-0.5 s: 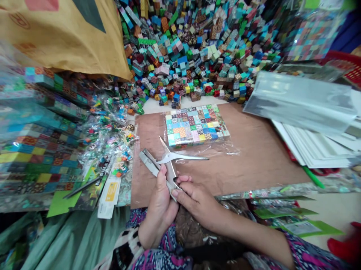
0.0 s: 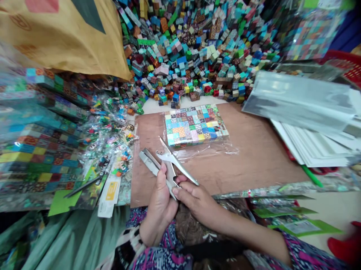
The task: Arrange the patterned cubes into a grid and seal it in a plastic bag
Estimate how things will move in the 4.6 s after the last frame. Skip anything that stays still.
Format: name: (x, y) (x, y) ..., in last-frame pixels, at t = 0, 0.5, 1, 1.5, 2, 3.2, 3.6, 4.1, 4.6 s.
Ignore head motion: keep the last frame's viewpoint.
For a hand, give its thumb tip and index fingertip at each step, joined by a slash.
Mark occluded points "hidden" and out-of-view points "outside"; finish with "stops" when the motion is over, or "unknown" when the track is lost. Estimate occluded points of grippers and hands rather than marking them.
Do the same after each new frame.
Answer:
right hand: (173, 190)/(174, 199) (174, 189)/(173, 197) (174, 188)/(174, 198) (174, 193)/(172, 189) (172, 193)/(174, 194) (173, 191)/(170, 191) (174, 190)/(171, 185) (176, 188)/(172, 189) (175, 197)/(172, 193)

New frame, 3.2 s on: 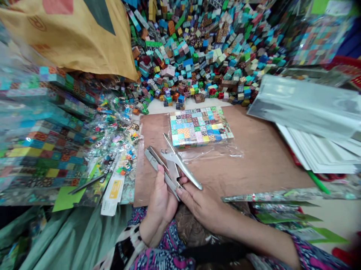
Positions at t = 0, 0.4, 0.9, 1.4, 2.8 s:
silver metal plier stapler: (170, 169) (170, 169) (171, 169) (171, 170) (179, 176)
left hand: (162, 166)/(176, 166) (163, 165)/(172, 165) (164, 166)/(174, 162) (166, 165)/(177, 166) (174, 179)/(179, 171)
right hand: (178, 191)/(173, 191) (178, 190)/(174, 186) (181, 188)/(176, 189) (180, 197)/(175, 194) (180, 170)/(178, 156)

